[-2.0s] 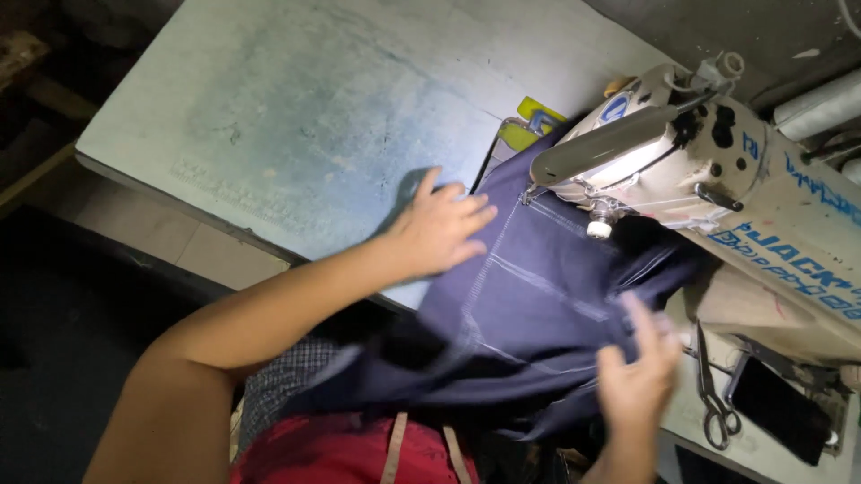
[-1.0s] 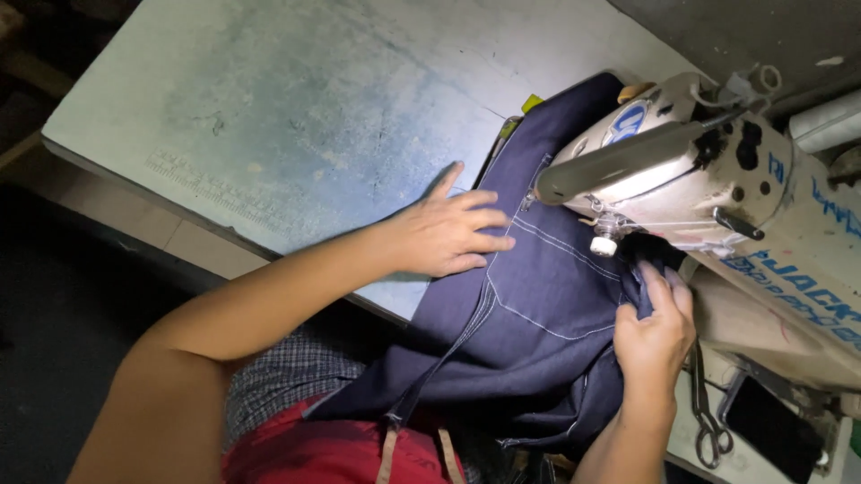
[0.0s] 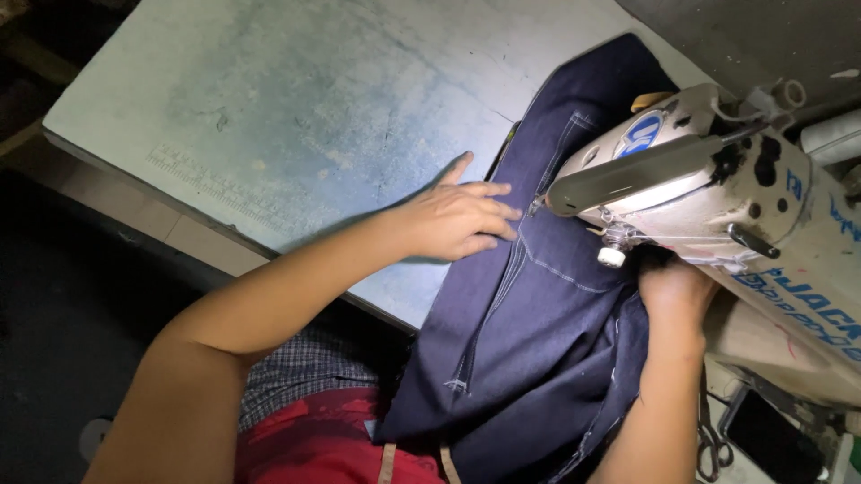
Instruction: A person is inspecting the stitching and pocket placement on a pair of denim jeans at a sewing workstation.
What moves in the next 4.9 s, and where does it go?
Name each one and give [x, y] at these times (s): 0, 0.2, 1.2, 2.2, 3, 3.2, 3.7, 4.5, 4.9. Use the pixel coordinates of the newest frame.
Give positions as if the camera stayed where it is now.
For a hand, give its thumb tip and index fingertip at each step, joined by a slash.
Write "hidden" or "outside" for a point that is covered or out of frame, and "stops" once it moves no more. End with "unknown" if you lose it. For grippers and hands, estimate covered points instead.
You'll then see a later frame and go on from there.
dark blue denim jeans: [531, 282] [531, 280] [532, 272] [516, 302] [500, 288] stops
left hand: [495, 243]/[509, 238] [501, 229]/[514, 226] [507, 227]/[525, 217] [396, 263]/[400, 267] [486, 220]/[516, 217] [488, 212]/[519, 209] [492, 206]/[521, 204] stops
right hand: [665, 258]/[673, 251] [663, 246]/[670, 239] [648, 244]/[654, 237] [633, 337]/[611, 302] [599, 334]/[580, 304] [599, 329]/[581, 298] stops

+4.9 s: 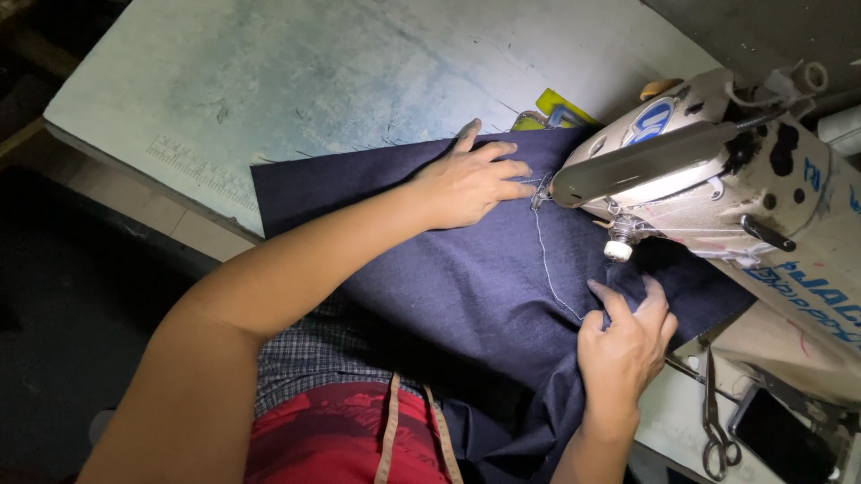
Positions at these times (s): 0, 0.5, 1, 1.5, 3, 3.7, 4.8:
dark blue denim jeans: [504, 282] [510, 281] [507, 278] [481, 268] [468, 247] [462, 228] [463, 230]
left hand: [498, 198]/[532, 194] [510, 252]/[514, 197] [503, 245]/[514, 195] [484, 246]/[510, 243] [483, 241]/[512, 238] [497, 203]/[521, 210] [501, 196]/[523, 200]
right hand: [608, 319]/[591, 286] [610, 321]/[592, 290] [635, 334]/[617, 296] [511, 371]/[510, 331] [530, 300]/[525, 266] [541, 266]/[539, 235] [545, 263]/[543, 233]

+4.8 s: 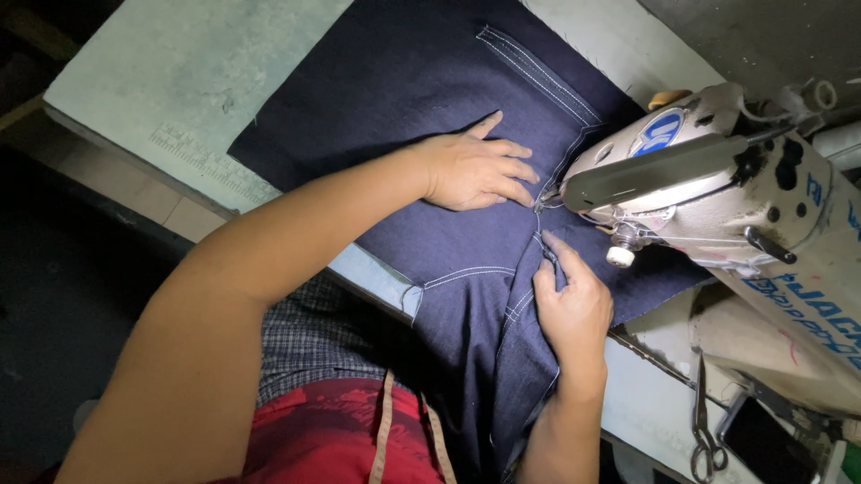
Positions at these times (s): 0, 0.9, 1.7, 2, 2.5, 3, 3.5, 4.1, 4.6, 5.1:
dark blue denim jeans: [464, 229] [471, 228] [471, 273] [452, 272] [471, 229] [457, 219] [453, 210] [450, 189] stops
left hand: [503, 196]/[524, 201] [255, 266]/[254, 261] [344, 306]/[338, 294] [332, 110]/[360, 88] [489, 181]/[467, 126] [495, 258]/[518, 249] [496, 248]/[523, 234] [486, 218]/[514, 219] [472, 267]/[476, 223] [472, 268]/[475, 216]
right hand: [545, 264]/[544, 234] [553, 277]/[555, 244] [617, 412]/[643, 374] [476, 483]/[456, 467] [615, 336]/[659, 301] [612, 359]/[603, 327] [615, 344]/[607, 317] [651, 293]/[665, 275] [679, 234]/[705, 235] [680, 238]/[716, 230]

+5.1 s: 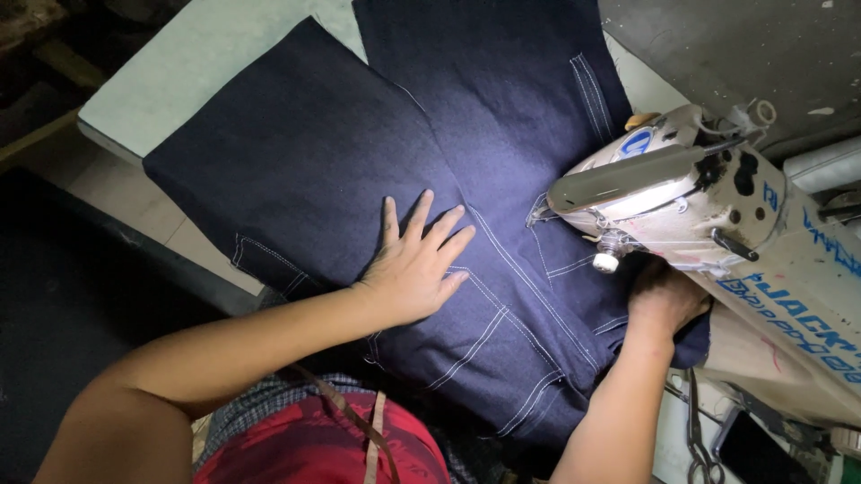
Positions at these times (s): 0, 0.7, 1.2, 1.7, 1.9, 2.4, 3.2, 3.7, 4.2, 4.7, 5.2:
dark blue denim jeans: [451, 202] [477, 208] [469, 214] [473, 201] [472, 201] [462, 195] [460, 176] [464, 170] [470, 167] [469, 166] [426, 187]
left hand: [467, 276]/[470, 228] [446, 136]/[476, 120] [482, 291]/[480, 270] [495, 256]/[504, 248] [493, 291]/[476, 287] [469, 283]/[491, 283] [481, 240]/[502, 254] [493, 216]/[508, 229] [485, 140]/[498, 147] [465, 114]/[480, 117] [443, 186]/[430, 167]
right hand: [663, 253]/[695, 245] [621, 349]/[633, 316] [594, 369]/[597, 347] [602, 346]/[615, 325] [585, 362]/[593, 337] [598, 347]/[591, 330] [620, 301]/[624, 292] [630, 281]/[639, 279] [638, 271]/[642, 275] [639, 273]/[638, 277] [642, 298]/[656, 286]

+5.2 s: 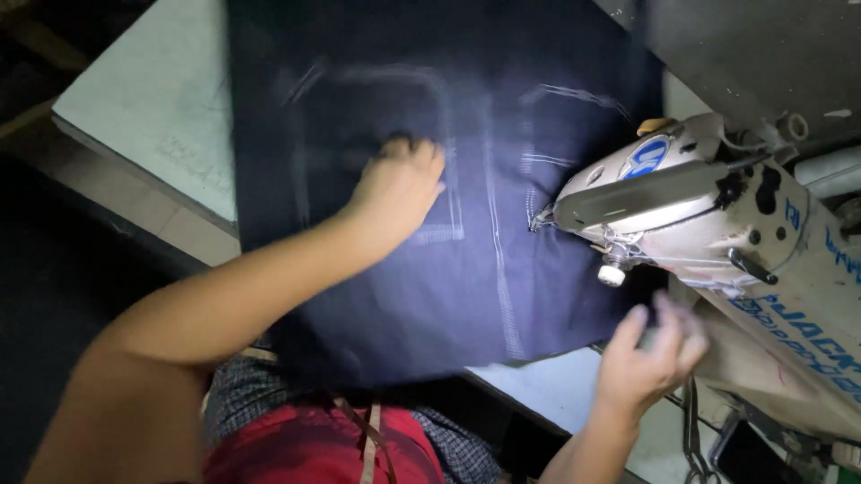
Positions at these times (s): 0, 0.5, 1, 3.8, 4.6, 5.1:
dark blue denim jeans: [424, 188] [372, 200] [375, 206] [380, 202] [377, 217] [377, 215]
metal scissors: [693, 444] [693, 444] [693, 444] [693, 444] [604, 383] [523, 293]
left hand: [441, 188]/[428, 167] [503, 215]/[518, 210] [504, 213]/[529, 208] [460, 260]/[483, 228] [480, 253]/[478, 251] [483, 245]/[481, 243]
right hand: [647, 310]/[662, 298] [720, 417]/[766, 417] [711, 432]/[764, 420] [789, 439]/[785, 449] [601, 350]/[606, 335] [511, 287]/[513, 293]

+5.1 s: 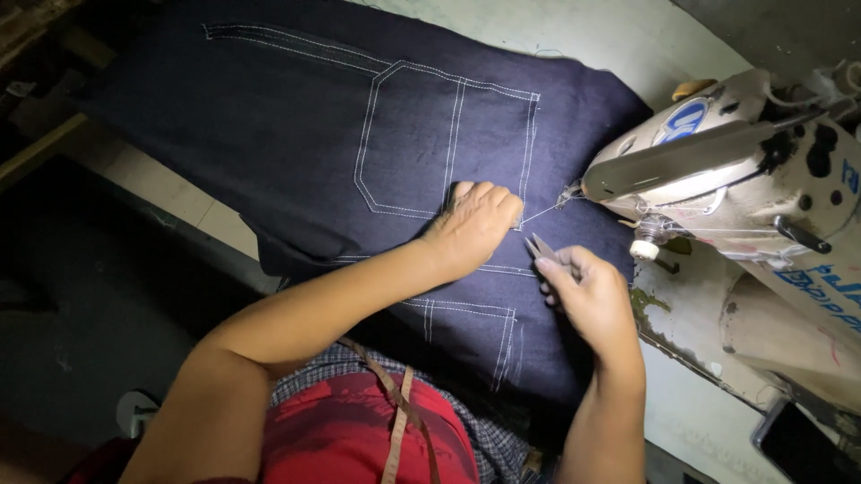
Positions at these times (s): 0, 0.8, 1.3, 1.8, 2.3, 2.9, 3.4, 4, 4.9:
dark blue denim jeans: [404, 195] [403, 194] [399, 184] [391, 182] [343, 181] [313, 177] [313, 173] [312, 161] [324, 168]
metal scissors: [554, 265] [536, 248] [553, 248] [544, 241] [554, 373] [371, 381] [465, 285] [421, 300] [405, 265]
left hand: [511, 222]/[509, 220] [516, 221]/[510, 219] [561, 180]/[543, 219] [539, 171]/[530, 182] [446, 274]/[438, 201] [389, 284]/[399, 248] [376, 272]/[387, 244] [336, 272]/[345, 254] [345, 295]/[350, 281]
right hand: [540, 264]/[543, 270] [521, 244]/[528, 258] [544, 247]/[551, 260] [539, 239]/[551, 258] [508, 344]/[531, 352] [281, 375]/[308, 337] [428, 256]/[452, 253] [370, 281]/[382, 272] [356, 234]/[373, 234]

